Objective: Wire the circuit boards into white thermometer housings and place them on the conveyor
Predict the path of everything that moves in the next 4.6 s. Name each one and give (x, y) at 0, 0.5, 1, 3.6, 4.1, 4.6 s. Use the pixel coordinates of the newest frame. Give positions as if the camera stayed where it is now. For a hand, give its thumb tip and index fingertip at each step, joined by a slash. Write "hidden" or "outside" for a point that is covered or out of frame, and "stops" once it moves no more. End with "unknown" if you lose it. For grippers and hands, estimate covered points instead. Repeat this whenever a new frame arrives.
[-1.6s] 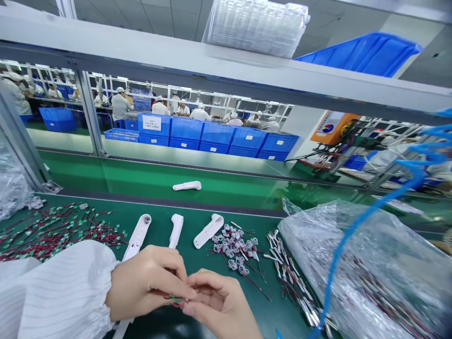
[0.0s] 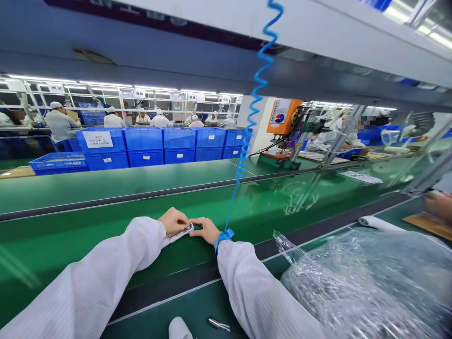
white thermometer housing: (179, 234) (191, 231) (207, 226) hidden hidden hidden
wired circuit board in gray holder: (188, 227) (198, 225) (212, 222) hidden hidden hidden
left hand: (191, 227)/(192, 225) (203, 227)/(204, 225) (214, 219)/(214, 215) unknown
right hand: (187, 227)/(185, 223) (199, 225)/(196, 221) (210, 222)/(207, 218) unknown

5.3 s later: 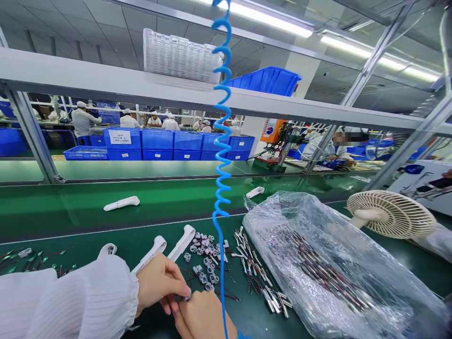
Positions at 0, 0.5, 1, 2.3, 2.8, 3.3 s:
wired circuit board in gray holder: (187, 296) (185, 302) (169, 312) (165, 299) (161, 312) (159, 314)
small metal tube with wires: hidden hidden hidden (192, 327) (171, 310) hidden
left hand: (194, 290)/(188, 294) (190, 302)/(196, 305) (172, 307)/(183, 321) (168, 287)/(163, 318) (161, 297)/(165, 316) (163, 299)/(164, 322)
right hand: (183, 307)/(180, 317) (169, 326)/outside unknown

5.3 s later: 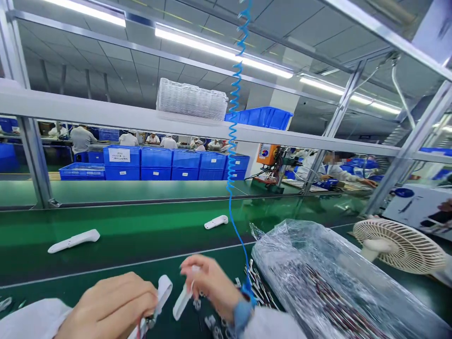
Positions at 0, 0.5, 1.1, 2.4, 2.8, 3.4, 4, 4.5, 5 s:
white thermometer housing: (217, 222) (218, 212) (186, 229) (153, 270) (155, 267) (161, 264) (139, 223) (172, 225) (172, 225)
white thermometer housing: (74, 241) (74, 241) (74, 241) (74, 241) (74, 241) (74, 241) (74, 241) (174, 228) (143, 284)
wired circuit board in gray holder: (147, 323) (149, 268) (150, 235) (149, 240) (154, 237) (159, 236) (141, 210) (172, 216) (172, 216)
right hand: (188, 263)/(187, 269) (223, 216)/(222, 211) (182, 220)/(183, 224) (158, 257)/(153, 258) (161, 252)/(156, 256) (164, 249)/(161, 252) (182, 223)/(183, 224) (180, 219)/(180, 220) (155, 246)/(146, 250)

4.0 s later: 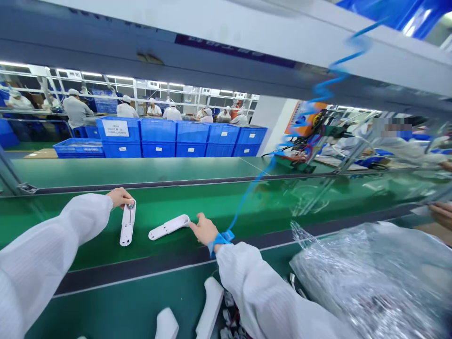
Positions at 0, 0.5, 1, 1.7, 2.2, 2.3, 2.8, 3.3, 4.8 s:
white thermometer housing: (169, 227) (176, 221) (126, 325) (123, 320) stops
wired circuit board in gray holder: (131, 203) outside stops
left hand: (139, 199)/(138, 202) (143, 200)/(143, 201) (58, 246)/(74, 226) (121, 271)/(127, 264) outside outside outside outside unknown
right hand: (189, 221)/(190, 221) (187, 212)/(187, 212) (150, 260)/(137, 268) outside outside outside outside unknown

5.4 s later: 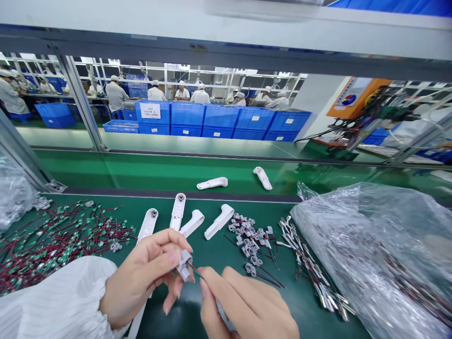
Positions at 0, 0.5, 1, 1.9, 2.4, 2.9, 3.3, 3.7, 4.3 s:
white thermometer housing: (213, 183) (213, 183) (213, 183) (213, 183) (235, 179) (244, 178) (191, 230) (173, 254) (173, 273)
wired circuit board in gray holder: (184, 265) (208, 281) (199, 280) (210, 227) (198, 171) (201, 176) (201, 209) (185, 231) (182, 237)
left hand: (186, 246)/(191, 254) (208, 277)/(215, 278) (201, 271)/(208, 283) (206, 224)/(209, 233) (196, 165)/(198, 171) (198, 175)/(204, 180) (199, 205)/(197, 212) (174, 223)/(185, 224) (175, 242)/(180, 247)

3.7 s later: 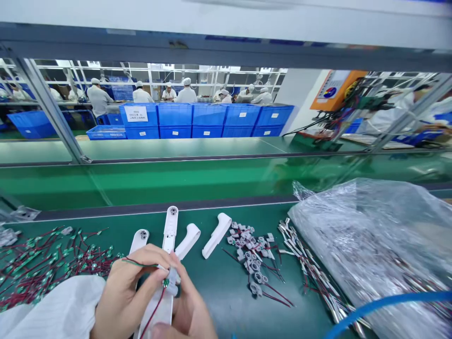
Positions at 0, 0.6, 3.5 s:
white thermometer housing: (159, 309) outside (199, 187)
wired circuit board in gray holder: (171, 281) (166, 300) (197, 180)
left hand: (159, 263)/(172, 267) (157, 307)/(166, 306) (217, 210)/(222, 217)
right hand: (152, 336)/(168, 255) outside/(169, 265) (308, 291)/(292, 280)

